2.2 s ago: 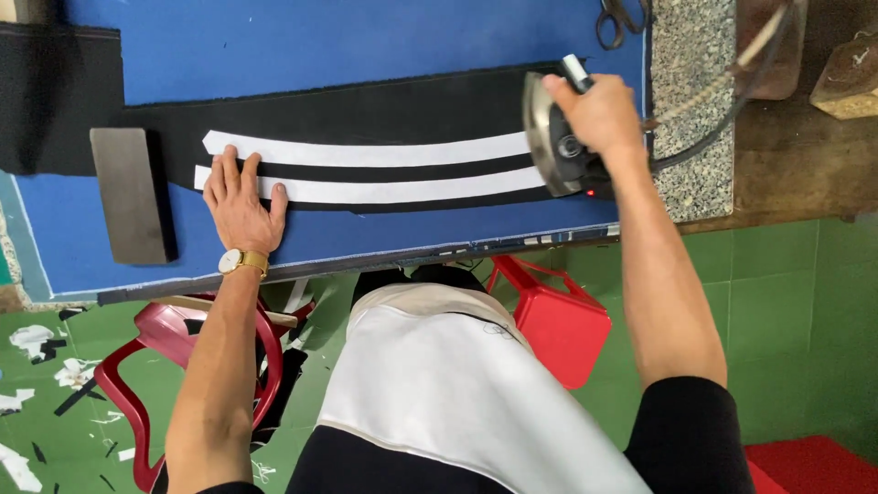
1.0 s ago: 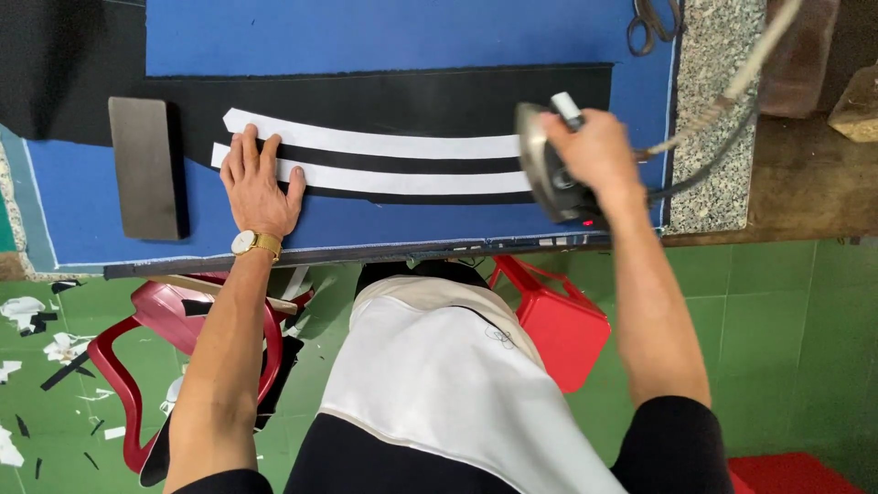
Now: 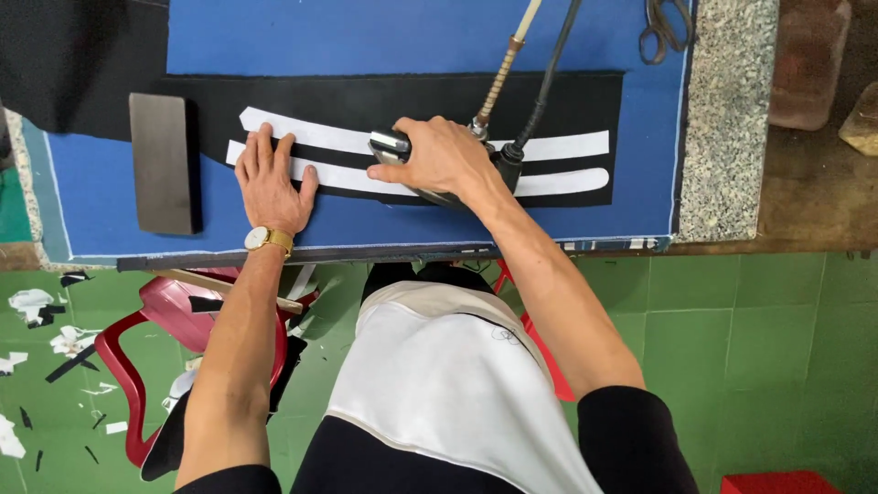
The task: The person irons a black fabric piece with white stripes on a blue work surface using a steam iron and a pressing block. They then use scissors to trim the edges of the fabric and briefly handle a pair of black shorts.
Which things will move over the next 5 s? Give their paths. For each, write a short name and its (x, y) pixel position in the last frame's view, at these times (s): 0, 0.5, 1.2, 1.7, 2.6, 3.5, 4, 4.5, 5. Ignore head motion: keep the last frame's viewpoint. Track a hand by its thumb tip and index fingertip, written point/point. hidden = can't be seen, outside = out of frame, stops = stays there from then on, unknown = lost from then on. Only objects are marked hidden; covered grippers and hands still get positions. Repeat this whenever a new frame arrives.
steam iron: (442, 167) (528, 169) (622, 169) (486, 175) (609, 164) (620, 161) (459, 177) (383, 163) (516, 165)
left hand: (314, 165)/(291, 136) (313, 166)/(291, 136) (313, 165)/(291, 134) (314, 163)/(292, 134) (310, 166)/(293, 136) (310, 163)/(293, 135) (311, 167)/(291, 135) (277, 169)/(261, 141) (278, 169)/(263, 141)
right hand: (376, 172)/(399, 141) (489, 155)/(518, 154) (618, 131)/(631, 154) (431, 165)/(456, 172) (609, 113)/(617, 139) (622, 103)/(631, 139) (409, 163)/(436, 176) (323, 133)/(368, 135) (495, 123)/(517, 144)

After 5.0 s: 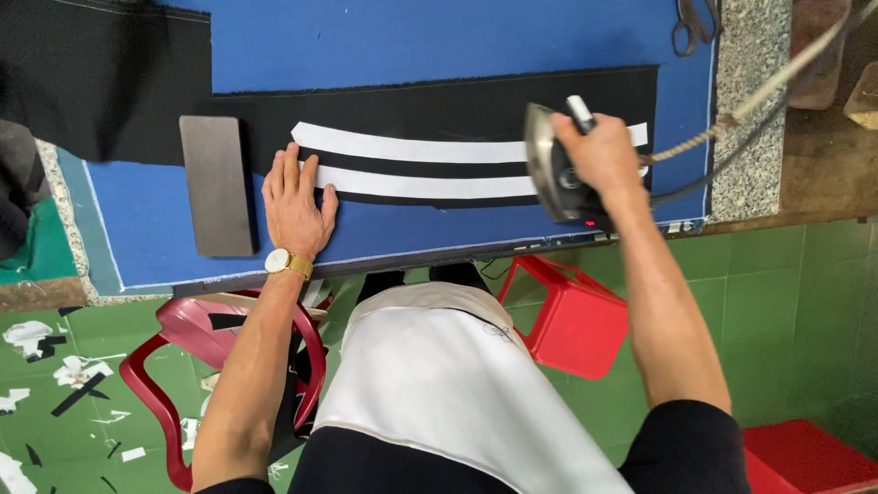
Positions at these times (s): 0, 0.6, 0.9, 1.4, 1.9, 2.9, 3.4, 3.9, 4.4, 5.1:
steam iron: (569, 165) (609, 165) (511, 184) (347, 169) (300, 161) (472, 171) (488, 168) (504, 171) (633, 157) (600, 163)
dark rectangular pressing block: (217, 185) (217, 185) (217, 185) (213, 174) (211, 182) (351, 136) (294, 135) stops
left hand: (331, 184)/(315, 158) (330, 184)/(314, 158) (330, 186)/(313, 158) (250, 203)/(220, 183) (191, 193)/(196, 184) (369, 178)/(349, 136) (322, 173)/(295, 133) stops
right hand: (550, 125)/(567, 143) (604, 131)/(619, 152) (473, 165)/(503, 176) (278, 152)/(309, 166) (227, 151)/(266, 160) (435, 151)/(461, 162) (447, 145)/(476, 162) (456, 151)/(485, 152) (610, 131)/(641, 126) (583, 163)/(594, 149)

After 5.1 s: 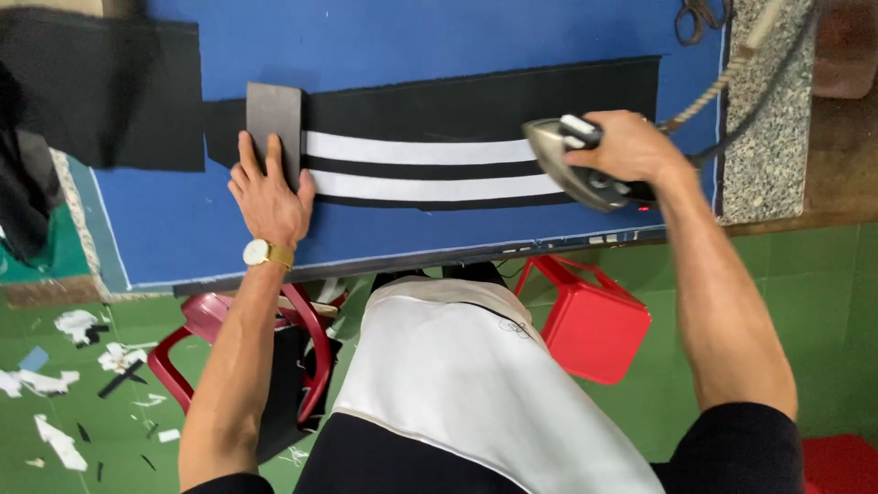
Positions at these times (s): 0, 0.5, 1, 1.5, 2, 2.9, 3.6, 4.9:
steam iron: (587, 165) (401, 182) (507, 166) (645, 151) (644, 152) (698, 150) outside outside
dark rectangular pressing block: (276, 139) (274, 135) (274, 132) (299, 135) (305, 133) (574, 152) (680, 131) outside
large black scissors: (696, 16) (696, 16) (696, 16) (696, 16) (696, 16) (696, 16) (696, 16) outside
left hand: (306, 172)/(272, 138) (307, 175)/(273, 139) (306, 181)/(274, 142) (313, 171)/(282, 140) (317, 172)/(284, 140) (562, 196)/(548, 161) (658, 179)/(649, 146) (592, 218)/(589, 205)
right hand: (568, 165)/(582, 149) (353, 184)/(359, 172) (494, 154)/(505, 133) (658, 123)/(671, 108) (656, 124)/(676, 105) (706, 139)/(705, 133) outside (707, 16)/outside

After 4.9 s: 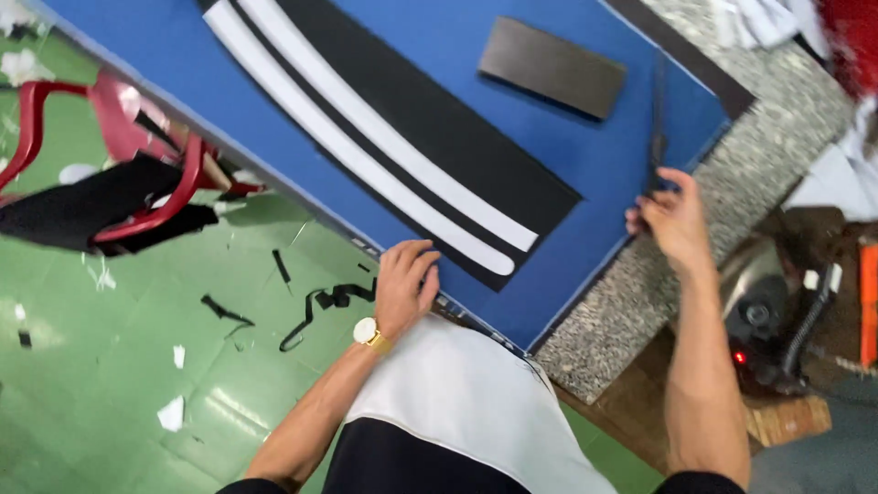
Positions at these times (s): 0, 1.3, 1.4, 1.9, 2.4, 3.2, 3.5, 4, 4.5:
large black scissors: (656, 148) (556, 329) (555, 326) (554, 322) (550, 320) (550, 319) (545, 318) (531, 311) (524, 308)
left hand: (434, 268)/(439, 256) (501, 297)/(503, 304) (499, 292)/(501, 299) stops
right hand: (641, 201)/(662, 173) (600, 372)/(589, 345) (596, 369)/(584, 342) (593, 366)/(584, 340) (589, 361)/(580, 334) (592, 360)/(583, 335) (583, 356)/(575, 333) (568, 348)/(559, 327) (564, 344)/(558, 326)

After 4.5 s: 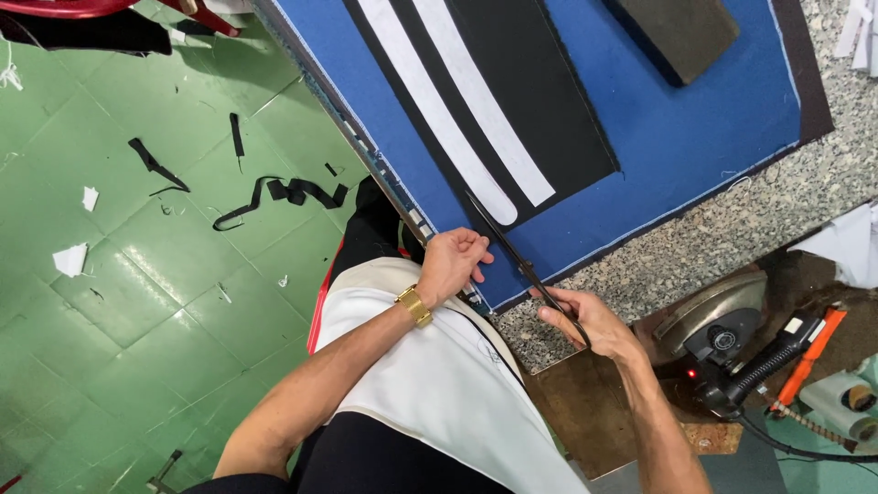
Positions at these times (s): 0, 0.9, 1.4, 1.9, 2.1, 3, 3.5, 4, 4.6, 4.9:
large black scissors: (525, 268) (510, 250) (499, 236) (499, 236) (499, 237) (499, 239) (501, 239) (494, 229) (489, 221) (486, 219)
left hand: (486, 241)/(488, 249) (479, 245)/(477, 253) stops
right hand: (541, 315)/(537, 295) (525, 294)/(521, 279) (514, 280)/(508, 265) (510, 282)/(506, 267) (511, 280)/(508, 271) (510, 281)/(506, 274) (515, 279)/(507, 273) (507, 270)/(501, 264) (500, 264)/(497, 254) (498, 258)/(493, 254)

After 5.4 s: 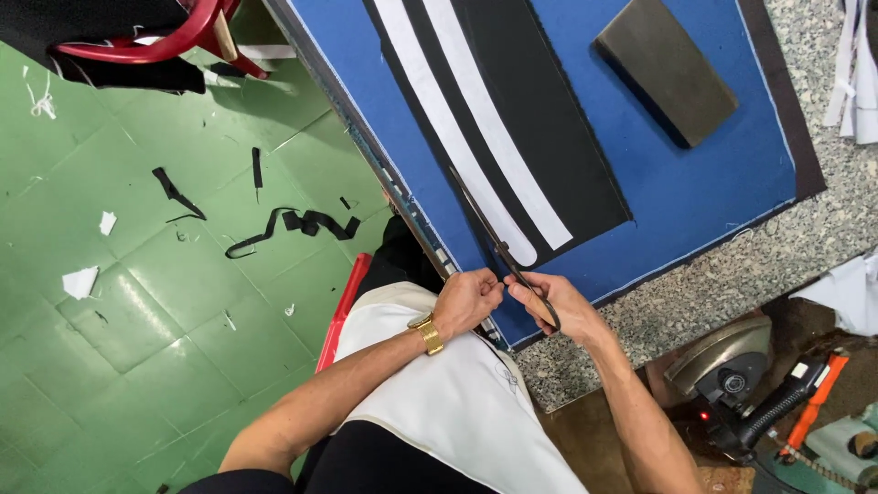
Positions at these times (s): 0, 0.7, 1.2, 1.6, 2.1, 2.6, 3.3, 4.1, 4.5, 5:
large black scissors: (502, 248) (498, 242) (485, 224) (485, 224) (474, 205) (468, 196) (460, 182) (439, 152) (430, 134) (430, 132)
right hand: (511, 286)/(507, 283) (508, 279)/(504, 277) (495, 261)/(491, 262) (493, 259)/(488, 263) (483, 236)/(480, 241) (474, 230)/(474, 235) (466, 217)/(466, 225) (443, 182)/(444, 203) (436, 159)/(436, 186) (435, 158)/(436, 187)

